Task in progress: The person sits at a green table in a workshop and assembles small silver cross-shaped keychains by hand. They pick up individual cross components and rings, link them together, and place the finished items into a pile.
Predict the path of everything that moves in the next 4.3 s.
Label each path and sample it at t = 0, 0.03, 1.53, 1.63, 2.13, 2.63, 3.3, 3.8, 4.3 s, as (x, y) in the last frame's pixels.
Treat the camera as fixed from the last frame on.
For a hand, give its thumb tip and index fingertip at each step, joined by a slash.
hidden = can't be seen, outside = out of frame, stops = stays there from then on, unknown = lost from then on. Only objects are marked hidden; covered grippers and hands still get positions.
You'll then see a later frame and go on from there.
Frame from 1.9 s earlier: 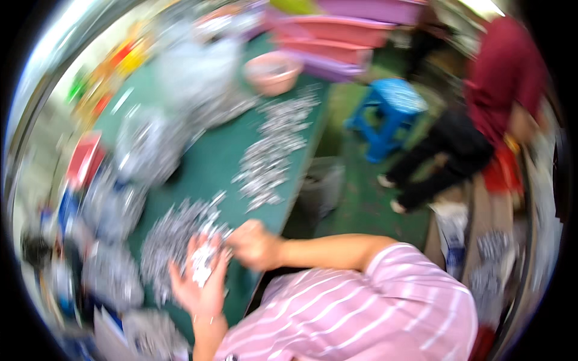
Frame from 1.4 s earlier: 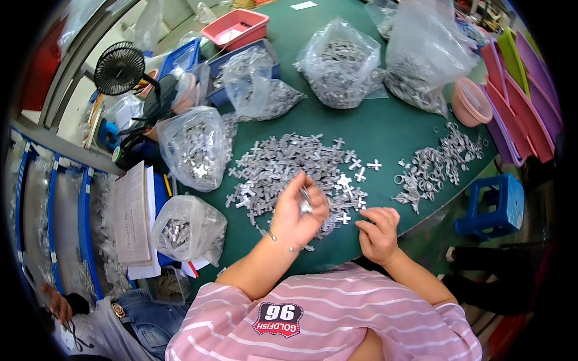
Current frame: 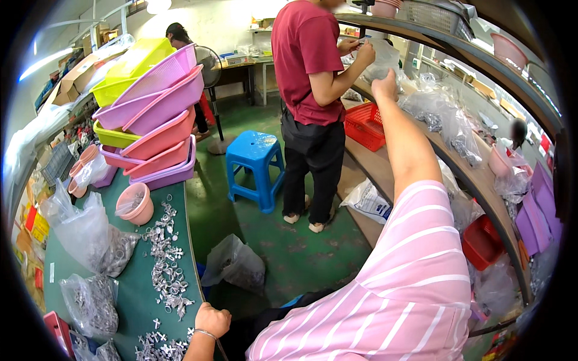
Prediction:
right hand: (377, 80)/(391, 70) (377, 80)/(392, 69) (381, 67)/(387, 62) (378, 70)/(382, 64) (386, 93)/(388, 84) (389, 96)/(393, 86) (390, 92)/(391, 86) (369, 91)/(386, 85) (386, 99)/(393, 90)

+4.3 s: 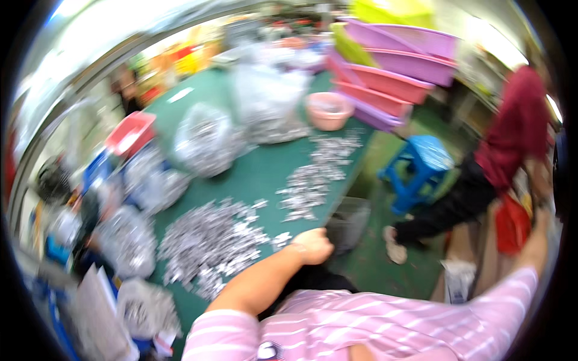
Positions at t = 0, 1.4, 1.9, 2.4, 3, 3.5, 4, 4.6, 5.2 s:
silver bottle-shaped pendant: hidden hidden (478, 210) (306, 249) (296, 243) (331, 226) (357, 224) (364, 223) (365, 222)
silver bottle-shaped pendant: hidden hidden hidden hidden (297, 252) (308, 250) (335, 239) (340, 240) (339, 242)
silver bottle-shaped pendant: hidden hidden hidden hidden (284, 238) (302, 235) (328, 226) (333, 222) (333, 225)
left hand: (323, 255)/(317, 254) (319, 253)/(311, 254) (333, 249)/(327, 249) (292, 232)/(312, 233) (275, 229)/(291, 227) (306, 225)/(314, 226) (342, 219)/(344, 217) (347, 215)/(352, 216) (347, 219)/(353, 219)
right hand: (539, 211)/(546, 210) (508, 180)/(501, 174) (477, 199)/(472, 192) (300, 253)/(298, 243) (312, 249)/(308, 237) (340, 231)/(340, 221) (358, 230)/(359, 219) (364, 227)/(363, 219) (365, 228)/(367, 217)

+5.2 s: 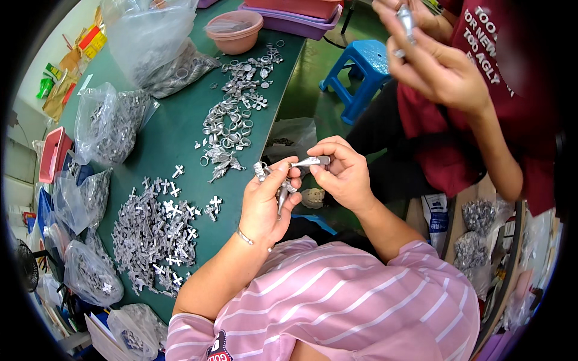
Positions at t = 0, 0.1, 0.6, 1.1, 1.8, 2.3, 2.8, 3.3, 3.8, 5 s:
silver bottle-shaped pendant: (311, 162) (310, 161) (311, 160) (297, 158) (293, 164) (294, 162) (300, 162) (300, 163) (304, 166) (309, 169)
silver bottle-shaped pendant: (267, 175) (266, 176) (265, 182) (266, 186) (262, 187) (265, 175) (269, 170) (273, 174) (277, 175) (271, 179)
left hand: (284, 165)/(293, 160) (285, 166)/(293, 160) (292, 176)/(294, 166) (289, 179)/(291, 171) (286, 178)/(284, 170) (291, 165)/(290, 161) (295, 161)/(297, 154) (299, 168)/(294, 160) (302, 176)/(300, 170) (298, 177)/(299, 172)
right hand: (313, 169)/(311, 154) (314, 167)/(312, 153) (315, 166)/(318, 140) (305, 165)/(302, 139) (296, 170)/(301, 146) (297, 173)/(297, 154) (303, 161)/(298, 149) (304, 163)/(298, 151) (309, 165)/(302, 154) (318, 158)/(315, 144)

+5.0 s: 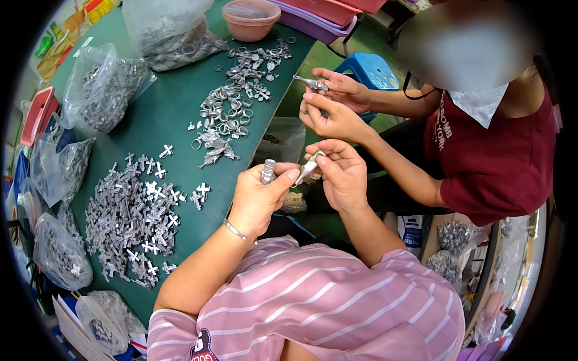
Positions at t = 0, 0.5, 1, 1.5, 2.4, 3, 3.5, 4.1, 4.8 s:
silver bottle-shaped pendant: (309, 168) (308, 162) (313, 160) (312, 159) (321, 173) (328, 194) (327, 192) (328, 183) (328, 189)
silver bottle-shaped pendant: hidden hidden hidden hidden (284, 158) (294, 156) (300, 158) stops
silver bottle-shaped pendant: (268, 172) (276, 172) (273, 170) (271, 171) (253, 174) (258, 181) (257, 183) (274, 179) (276, 173)
left hand: (297, 174)/(298, 170) (305, 176)/(297, 165) (298, 169)/(303, 166) (300, 171)/(297, 164) (256, 147)/(280, 144) (261, 151)/(277, 155) (274, 162)/(281, 160) (295, 171)/(301, 172) (297, 166)/(297, 170)
right hand: (320, 158)/(319, 145) (318, 163)/(314, 149) (326, 155)/(319, 142) (327, 156)/(324, 138) (300, 164)/(297, 159) (313, 159)/(308, 151) (313, 160)/(312, 145) (306, 165)/(309, 148) (311, 154)/(308, 149)

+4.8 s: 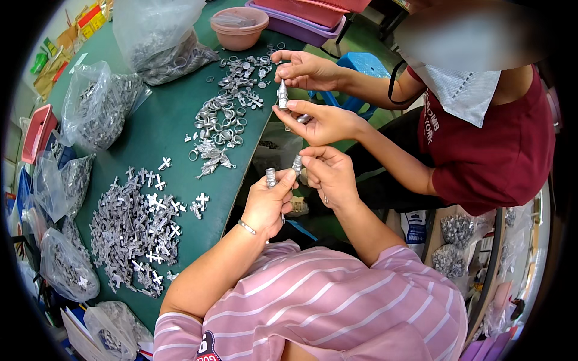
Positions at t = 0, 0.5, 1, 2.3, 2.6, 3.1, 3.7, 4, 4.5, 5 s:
silver bottle-shaped pendant: (324, 191) (324, 189) (324, 189) (322, 188) (324, 186) (327, 179) (323, 181) (322, 188) (326, 182) (320, 185)
silver bottle-shaped pendant: (297, 165) (297, 163) (297, 163) (296, 162) (297, 159) (300, 153) (300, 157) (300, 157) (303, 156) (295, 160)
silver bottle-shaped pendant: (272, 180) (271, 177) (271, 178) (269, 177) (269, 173) (258, 175) (257, 176) (258, 177) (263, 178) (265, 177)
left hand: (292, 171)/(293, 175) (292, 170)/(294, 174) (292, 171)/(294, 175) (291, 170)/(294, 168) (292, 167)/(294, 165) (279, 166)/(286, 161) (285, 170)/(288, 164) stops
right hand: (305, 159)/(302, 154) (305, 157)/(302, 152) (304, 156)/(302, 153) (305, 157)/(302, 151) (306, 154)/(304, 149) (317, 145)/(316, 142) (312, 150)/(315, 142) (308, 155)/(317, 136) (316, 150)/(316, 140) (306, 154)/(306, 144)

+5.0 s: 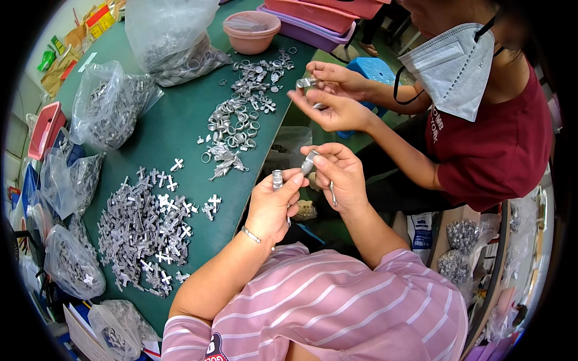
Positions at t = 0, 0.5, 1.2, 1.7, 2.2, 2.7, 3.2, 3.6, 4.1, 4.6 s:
silver bottle-shaped pendant: (332, 190) (332, 192) (314, 175) (314, 175) (334, 179) (334, 189) (331, 183) stops
silver bottle-shaped pendant: (308, 164) (306, 163) (284, 189) (285, 204) (287, 217) (285, 216) (285, 219) (285, 219) (286, 222) hidden
silver bottle-shaped pendant: (278, 180) (274, 181) (285, 180) (289, 188) (312, 171) (306, 161) (306, 166) (310, 166) stops
left hand: (300, 175)/(300, 171) (296, 175)/(297, 172) (253, 155)/(302, 162) (265, 158)/(305, 164) (301, 180)/(309, 174) (298, 178)/(303, 168) (297, 179)/(304, 171) (301, 183)/(302, 173) stops
right hand: (319, 159)/(319, 149) (318, 160)/(313, 148) (295, 167)/(290, 165) (295, 177)/(293, 172) (322, 153)/(320, 149) (320, 164)/(315, 155) (316, 166)/(312, 160) (318, 168)/(315, 160) stops

